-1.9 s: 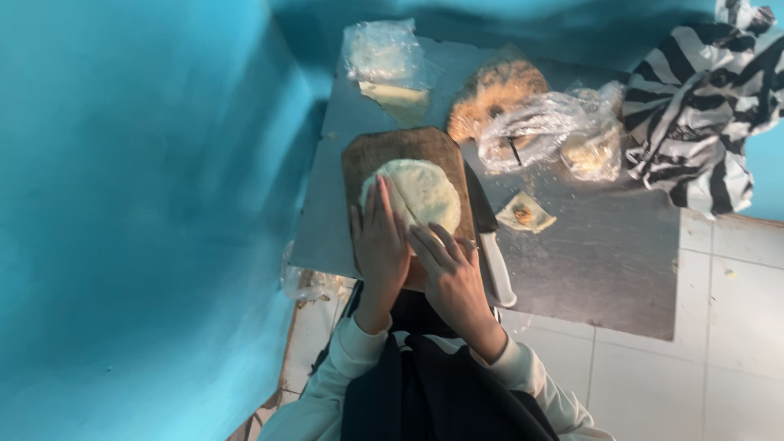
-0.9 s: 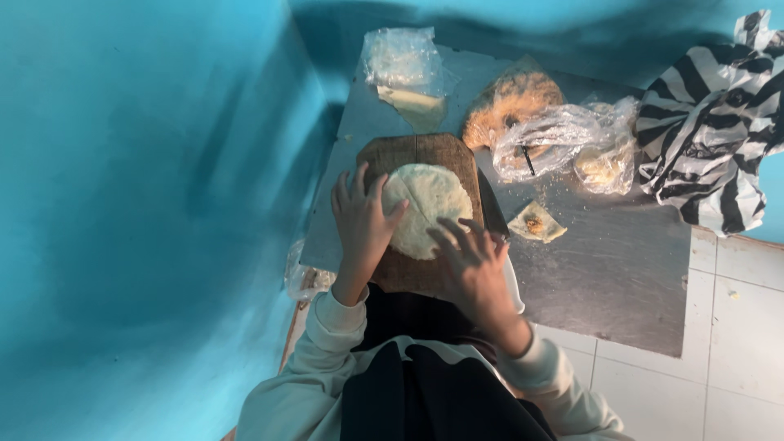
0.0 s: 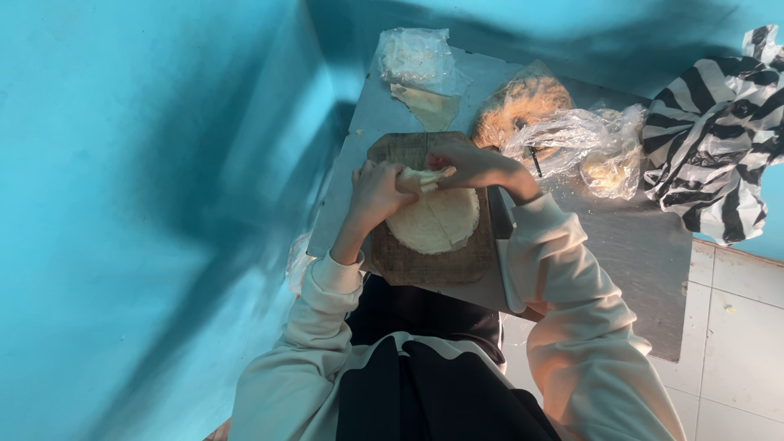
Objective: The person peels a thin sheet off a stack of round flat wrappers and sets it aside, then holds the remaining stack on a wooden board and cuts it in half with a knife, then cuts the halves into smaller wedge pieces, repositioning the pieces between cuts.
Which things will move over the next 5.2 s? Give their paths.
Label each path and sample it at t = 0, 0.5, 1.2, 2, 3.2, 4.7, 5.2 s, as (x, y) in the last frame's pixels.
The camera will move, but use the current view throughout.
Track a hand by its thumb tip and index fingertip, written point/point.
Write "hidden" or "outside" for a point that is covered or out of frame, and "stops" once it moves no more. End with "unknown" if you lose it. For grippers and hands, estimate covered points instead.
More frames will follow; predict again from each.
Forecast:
white-handled kitchen knife: (502, 240) (502, 240) (502, 240) (502, 240) (501, 239) (443, 235) (441, 234)
stack of round flat wrappers: (431, 211) (432, 209) (432, 210) (434, 201) (436, 196) (430, 194) (429, 194)
left hand: (414, 200)/(403, 173) (415, 198)/(411, 176) (417, 197)/(407, 165) (421, 189)/(419, 154) (427, 216)/(423, 187) (424, 219)/(416, 191) (420, 207)/(414, 192)
right hand: (439, 185)/(434, 167) (439, 190)/(430, 172) (444, 190)/(433, 171) (449, 181)/(445, 164) (493, 274)/(520, 253) (449, 278)/(456, 233) (452, 278)/(453, 234)

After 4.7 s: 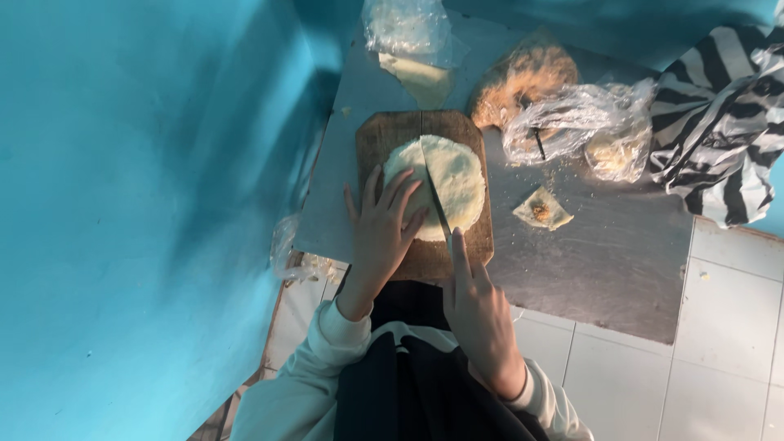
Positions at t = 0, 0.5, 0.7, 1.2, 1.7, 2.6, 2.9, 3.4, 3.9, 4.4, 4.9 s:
white-handled kitchen knife: (447, 233) (445, 232) (446, 226) (452, 242) (454, 247) (463, 268) (466, 284) (472, 306) (517, 347) (511, 231) (511, 229)
stack of round flat wrappers: (432, 187) (432, 187) (435, 188) (437, 192) (437, 193) (435, 198) (435, 200) (436, 202) (437, 203) (441, 198) (438, 192)
left hand: (424, 213)/(415, 182) (419, 200)/(413, 184) (425, 203)/(414, 166) (426, 209)/(421, 177) (433, 214)/(422, 176) (430, 221)/(420, 181) (431, 219)/(420, 182) (430, 221)/(419, 186) (430, 221)/(420, 186) (436, 217)/(421, 181) (421, 207)/(419, 178)
right hand: (453, 278)/(461, 231) (456, 278)/(457, 231) (456, 270)/(457, 223) (467, 292)/(465, 242) (473, 297)/(468, 247) (488, 319)/(480, 268) (490, 336)/(484, 284) (489, 351)/(487, 306) (538, 390)/(537, 333) (514, 270)/(531, 242) (505, 249)/(527, 230)

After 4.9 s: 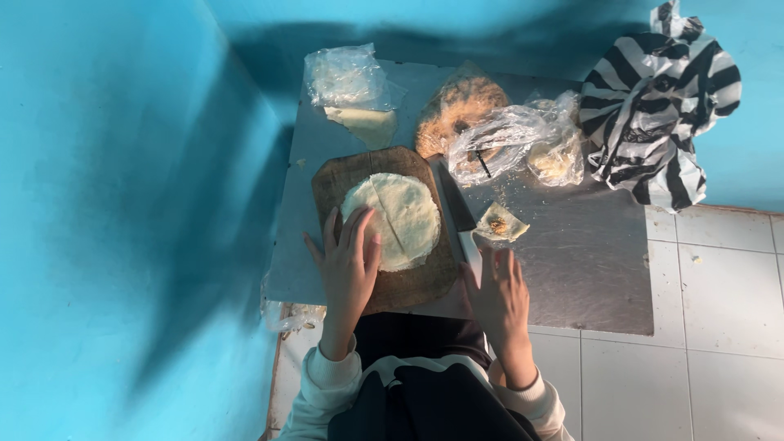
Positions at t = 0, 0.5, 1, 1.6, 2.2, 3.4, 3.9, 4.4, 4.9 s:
left hand: (377, 238)/(369, 211) (369, 227)/(347, 199) (373, 215)/(346, 191) (376, 211)/(357, 194) (375, 214)/(360, 198) (375, 192)/(366, 170) (376, 198)/(363, 185) (381, 209)/(365, 185) (373, 218)/(363, 190)
right hand: (463, 265)/(481, 243) (404, 202)/(417, 171) (402, 201)/(414, 177) (393, 204)/(395, 188) (419, 208)/(412, 186) (401, 188)/(406, 157) (401, 186)/(408, 149) (399, 173)/(407, 153) (473, 261)/(490, 251)

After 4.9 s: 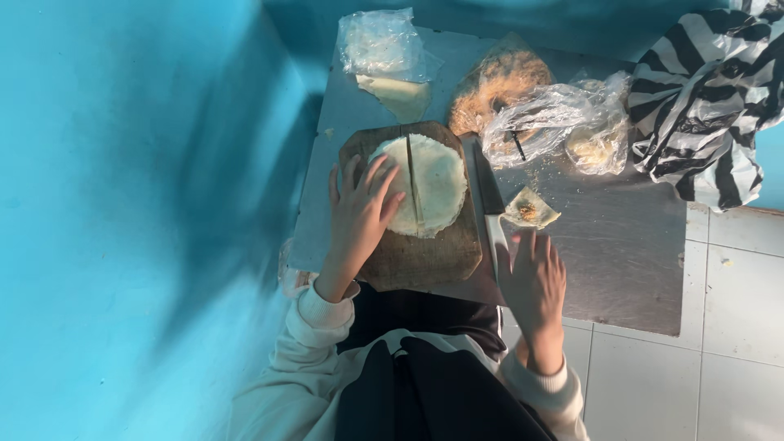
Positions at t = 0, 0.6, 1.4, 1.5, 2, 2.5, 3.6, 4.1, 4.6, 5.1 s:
white-handled kitchen knife: (492, 216) (502, 224) (436, 272) (435, 272) (433, 265) (425, 260) (447, 356) (637, 347) (610, 276) (579, 254)
left hand: (401, 194)/(394, 165) (404, 203)/(400, 174) (396, 207)/(360, 189) (396, 207)/(363, 187) (384, 189)/(368, 180) (381, 189)/(365, 181) (388, 195)/(368, 186) (391, 196)/(366, 184) (386, 201)/(366, 186) (387, 199)/(364, 176)
right hand: (500, 246)/(519, 237) (502, 266)/(515, 254) (444, 302)/(453, 256) (447, 304)/(455, 258) (436, 315)/(442, 264) (431, 313)/(433, 259) (467, 357)/(470, 308) (619, 367)/(634, 339) (570, 305)/(602, 281) (492, 263)/(494, 229)

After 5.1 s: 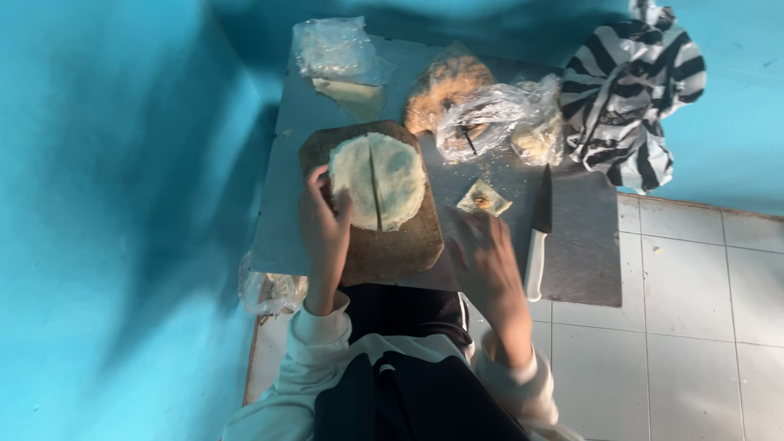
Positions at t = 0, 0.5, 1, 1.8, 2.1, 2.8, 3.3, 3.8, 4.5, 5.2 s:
stack of round flat wrappers: (376, 183) (377, 182) (376, 179) (377, 179) (377, 182) (374, 181) (373, 179) (372, 176) (352, 172) (349, 170)
half-round stack of wrappers: hidden hidden hidden hidden hidden hidden hidden hidden (397, 132) (349, 40)
left hand: (348, 189)/(325, 167) (344, 189)/(319, 160) (348, 194)/(337, 171) (353, 198)/(351, 189) (353, 202)/(351, 189) (352, 202)/(350, 183) (403, 220)/(399, 198) (414, 228)/(402, 193) (367, 194)/(362, 164) (355, 192)/(351, 171)
right hand: (452, 242)/(451, 208) (358, 160)/(335, 142) (376, 145)/(363, 118) (396, 160)/(391, 129) (398, 168)/(397, 152) (391, 168)/(389, 125) (440, 252)/(422, 235) (443, 234)/(412, 206) (402, 139)/(402, 124) (335, 24)/(330, 6)

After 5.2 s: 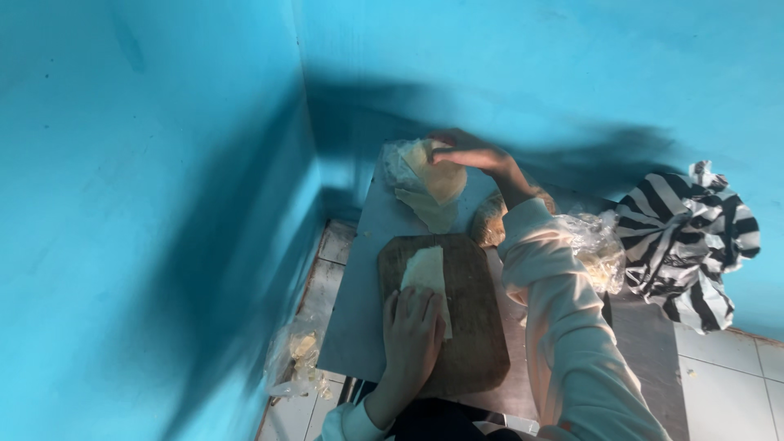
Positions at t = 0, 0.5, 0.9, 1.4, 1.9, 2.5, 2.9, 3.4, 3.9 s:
half-round stack of wrappers: (439, 172) (472, 161) (537, 186) (589, 358) (615, 377) (612, 370) (603, 347) (499, 235) (407, 179)
clear plastic sheet: (402, 168) (402, 168) (402, 168) (411, 165) (425, 172) (394, 140) (407, 147) (374, 169) (353, 153)
left hand: (440, 316)/(438, 295) (438, 312)/(437, 293) (434, 292)/(434, 273) (439, 191)/(445, 180) (432, 164)/(427, 161) (385, 117)/(389, 119) (420, 176)/(373, 133) (355, 172)/(383, 165) (336, 176)/(340, 161)
right hand: (432, 160)/(426, 142) (474, 150)/(470, 132) (545, 184)/(536, 169) (588, 366)/(581, 333) (614, 385)/(607, 351) (615, 375)/(603, 340) (608, 347)/(595, 317) (519, 222)/(507, 199) (417, 159)/(419, 153)

